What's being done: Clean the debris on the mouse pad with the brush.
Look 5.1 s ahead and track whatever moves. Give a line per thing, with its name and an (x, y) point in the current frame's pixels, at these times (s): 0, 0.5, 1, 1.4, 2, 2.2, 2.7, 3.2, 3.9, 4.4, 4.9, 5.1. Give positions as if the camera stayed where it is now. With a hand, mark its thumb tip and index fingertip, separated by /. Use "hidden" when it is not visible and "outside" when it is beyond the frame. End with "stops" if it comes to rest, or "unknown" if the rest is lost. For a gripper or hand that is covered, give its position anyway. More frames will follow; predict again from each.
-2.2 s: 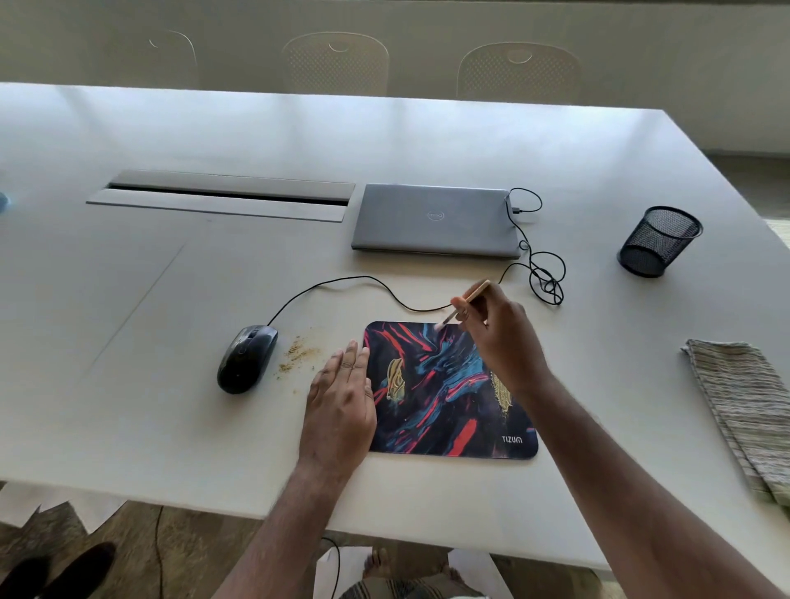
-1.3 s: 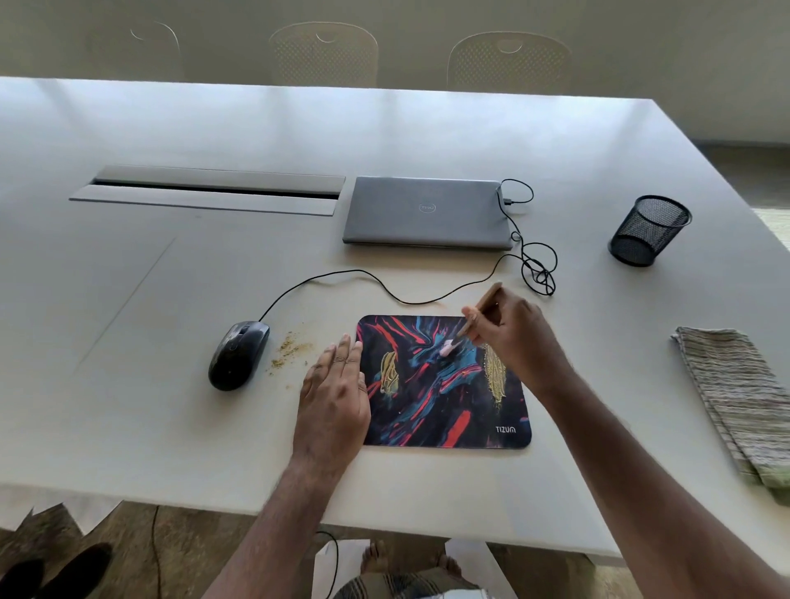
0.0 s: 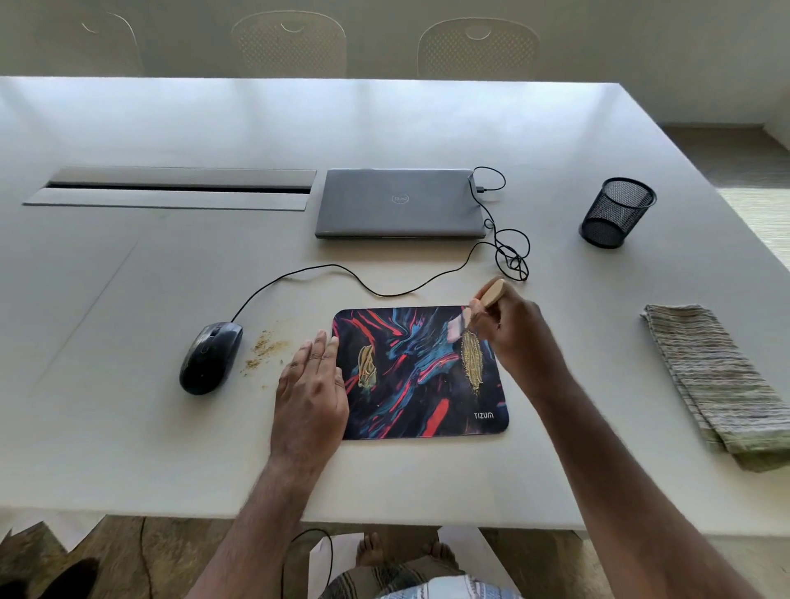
wooden-handled paintbrush: (474, 310) (487, 313) (488, 314) (479, 313) (495, 311) (500, 298) (479, 321) (487, 309) (479, 301) (461, 293) (458, 310) (456, 307)
right hand: (475, 303)/(483, 306) (487, 301)/(492, 305) (491, 307)/(496, 308) (483, 302)/(487, 306) (496, 293)/(510, 303) (493, 288)/(507, 304) (480, 301)/(495, 314) (477, 292)/(497, 302) (473, 293)/(488, 302) (451, 290)/(462, 293) (451, 299)/(465, 305) (454, 303)/(459, 306)

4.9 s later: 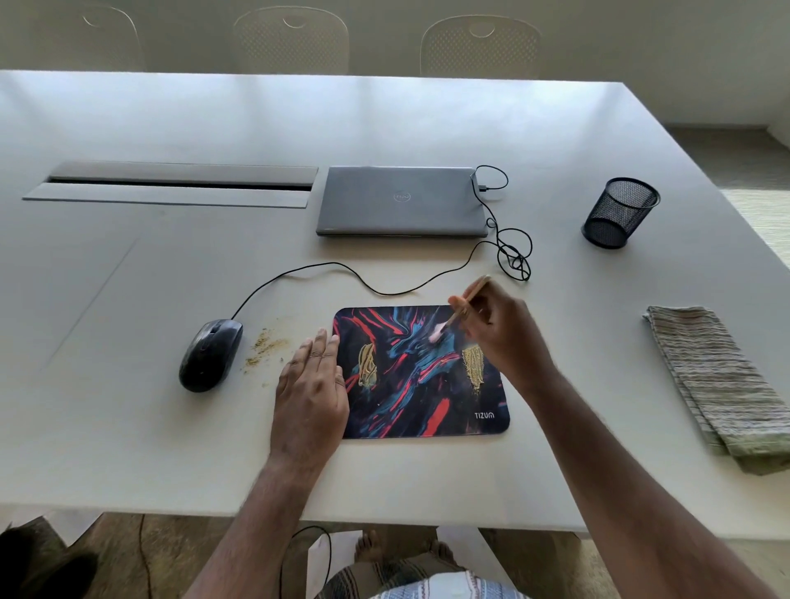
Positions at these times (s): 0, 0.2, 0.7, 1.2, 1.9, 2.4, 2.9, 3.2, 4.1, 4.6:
wooden-handled paintbrush: (459, 310) (458, 306) (482, 319) (465, 338) (453, 358) (462, 367) (498, 355) (507, 367) (526, 355) (509, 345)
right hand: (453, 299)/(466, 304) (456, 302)/(461, 305) (477, 306)/(480, 316) (467, 322)/(470, 331) (452, 348)/(455, 358) (459, 361)/(464, 364) (497, 342)/(498, 355) (506, 354)/(506, 364) (521, 342)/(519, 354) (509, 333)/(508, 345)

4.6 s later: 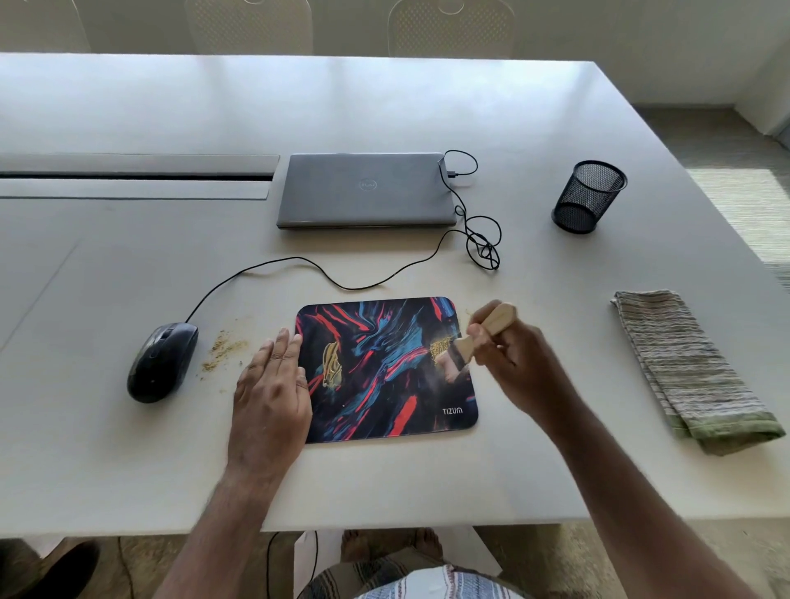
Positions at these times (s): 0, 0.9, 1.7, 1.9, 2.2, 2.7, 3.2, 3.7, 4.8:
wooden-handled paintbrush: (474, 340) (473, 317) (490, 312) (472, 328) (488, 325) (483, 345) (474, 325) (475, 319) (475, 315)
right hand: (473, 327)/(472, 339) (470, 304)/(469, 314) (491, 297)/(491, 305) (475, 315)/(478, 325) (489, 312)/(489, 321) (491, 328)/(493, 337) (474, 327)/(465, 331) (476, 302)/(471, 315) (475, 303)/(472, 317)

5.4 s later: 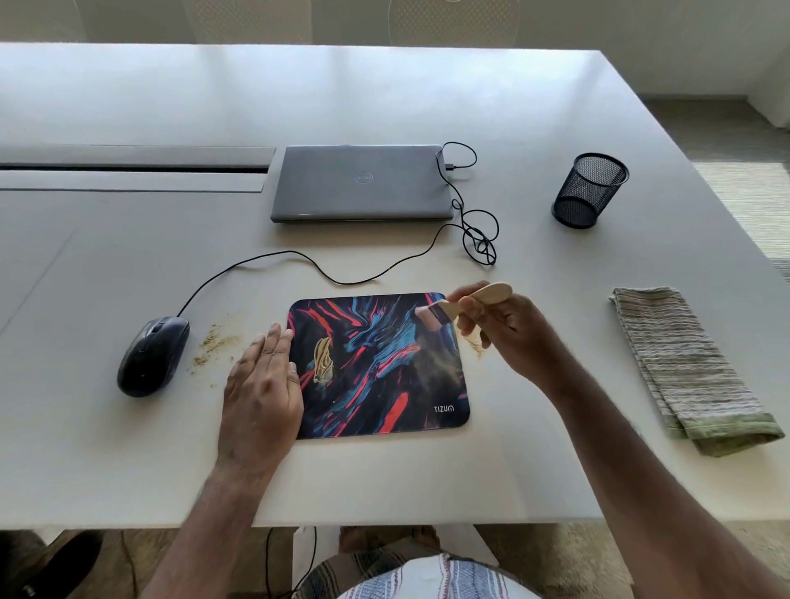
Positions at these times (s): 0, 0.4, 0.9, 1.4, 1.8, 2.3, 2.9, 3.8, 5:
wooden-handled paintbrush: (462, 306) (458, 325) (453, 324) (455, 315) (455, 328) (442, 334) (451, 333) (457, 330) (474, 324)
right hand: (465, 301)/(453, 312) (455, 306)/(447, 323) (451, 306)/(447, 324) (455, 302)/(451, 322) (456, 305)/(448, 326) (442, 313)/(434, 332) (437, 307)/(431, 334) (453, 324)/(449, 341) (460, 302)/(480, 333)

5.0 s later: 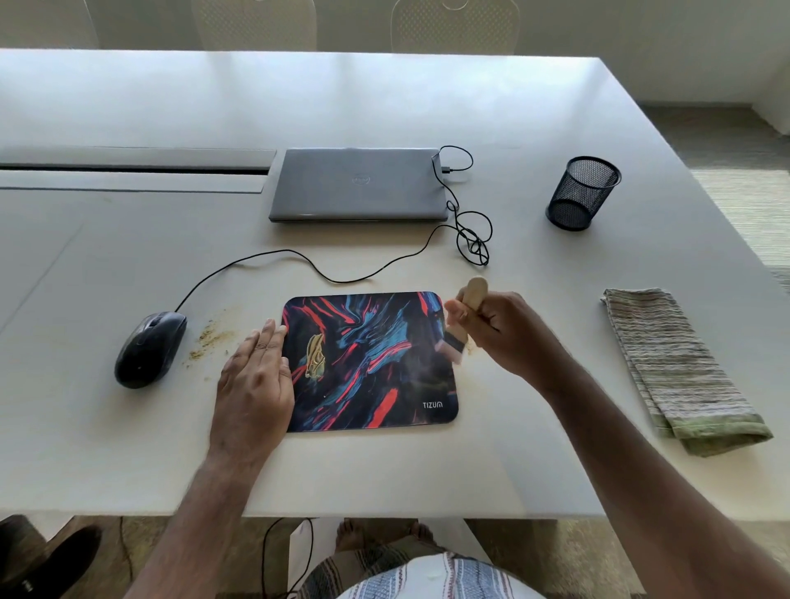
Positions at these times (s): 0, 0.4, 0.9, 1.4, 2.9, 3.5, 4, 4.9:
wooden-handled paintbrush: (462, 321) (455, 314) (440, 306) (441, 309) (454, 340) (439, 340) (448, 352) (447, 355)
right hand: (448, 299)/(468, 330) (447, 298)/(473, 326) (435, 293)/(453, 323) (434, 302)/(439, 329) (435, 317)/(438, 345) (422, 321)/(421, 344) (435, 340)/(437, 364) (431, 342)/(437, 370)

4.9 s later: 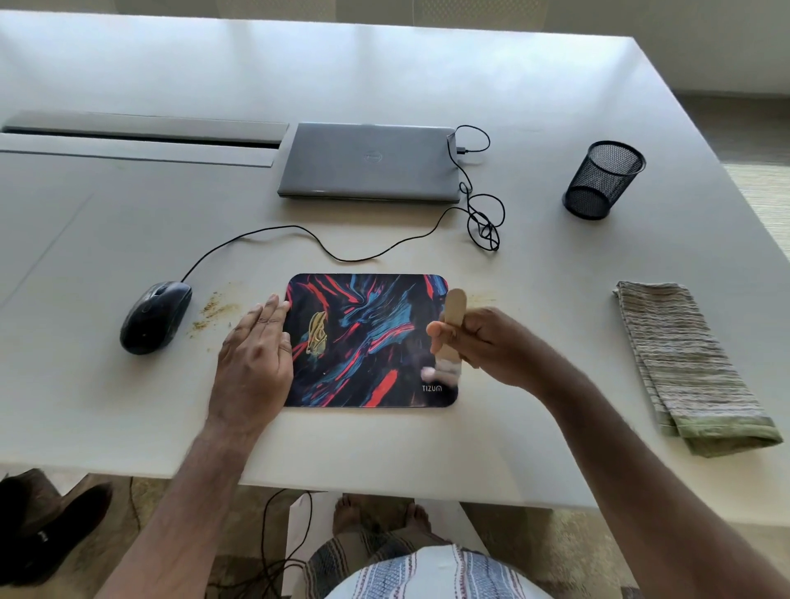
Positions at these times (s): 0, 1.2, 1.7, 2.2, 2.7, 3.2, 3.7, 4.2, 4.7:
wooden-handled paintbrush: (449, 338) (453, 349) (429, 368) (464, 360) (466, 366) (419, 370) (450, 336) (446, 328) (428, 338)
right hand: (433, 324)/(438, 353) (436, 342)/(428, 357) (419, 362)/(412, 378) (449, 356)/(437, 373) (458, 355)/(449, 373) (420, 355)/(416, 371) (443, 332)/(439, 349) (446, 317)/(444, 338) (426, 328)/(422, 344)

